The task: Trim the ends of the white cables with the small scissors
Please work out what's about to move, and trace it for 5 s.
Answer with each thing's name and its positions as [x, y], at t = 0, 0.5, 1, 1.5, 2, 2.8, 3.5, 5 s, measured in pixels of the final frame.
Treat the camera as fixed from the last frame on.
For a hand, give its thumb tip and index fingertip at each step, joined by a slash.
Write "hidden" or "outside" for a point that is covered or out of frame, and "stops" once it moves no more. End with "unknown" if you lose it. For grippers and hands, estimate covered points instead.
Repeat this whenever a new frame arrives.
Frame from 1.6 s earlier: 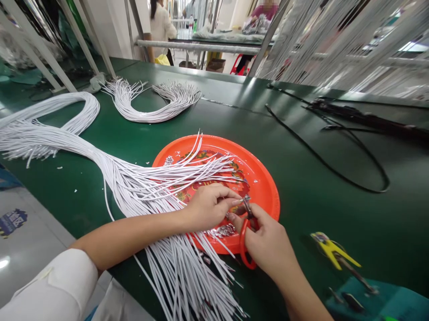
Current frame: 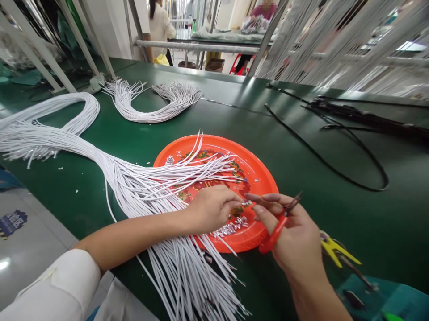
small red-handled scissors: [280, 224] [264, 231] [276, 225] [268, 216] [252, 215] [254, 216] [250, 217] [278, 220]
single white cable: [239, 204] [238, 217] [245, 208] [237, 193] [235, 196] [235, 197] [236, 199] [213, 211]
left hand: [236, 202]/[243, 207] [240, 221]/[238, 223] [241, 206]/[246, 211] [238, 194]/[238, 196] [238, 198]/[242, 199] [236, 199]/[241, 202] [238, 200]/[243, 208] [206, 178]/[202, 176]
right hand: [254, 205]/[263, 200] [247, 220]/[249, 219] [252, 211]/[260, 205] [251, 200]/[258, 204] [248, 215]/[246, 199] [253, 215]/[246, 200] [248, 214]/[247, 204] [258, 202]/[264, 203]

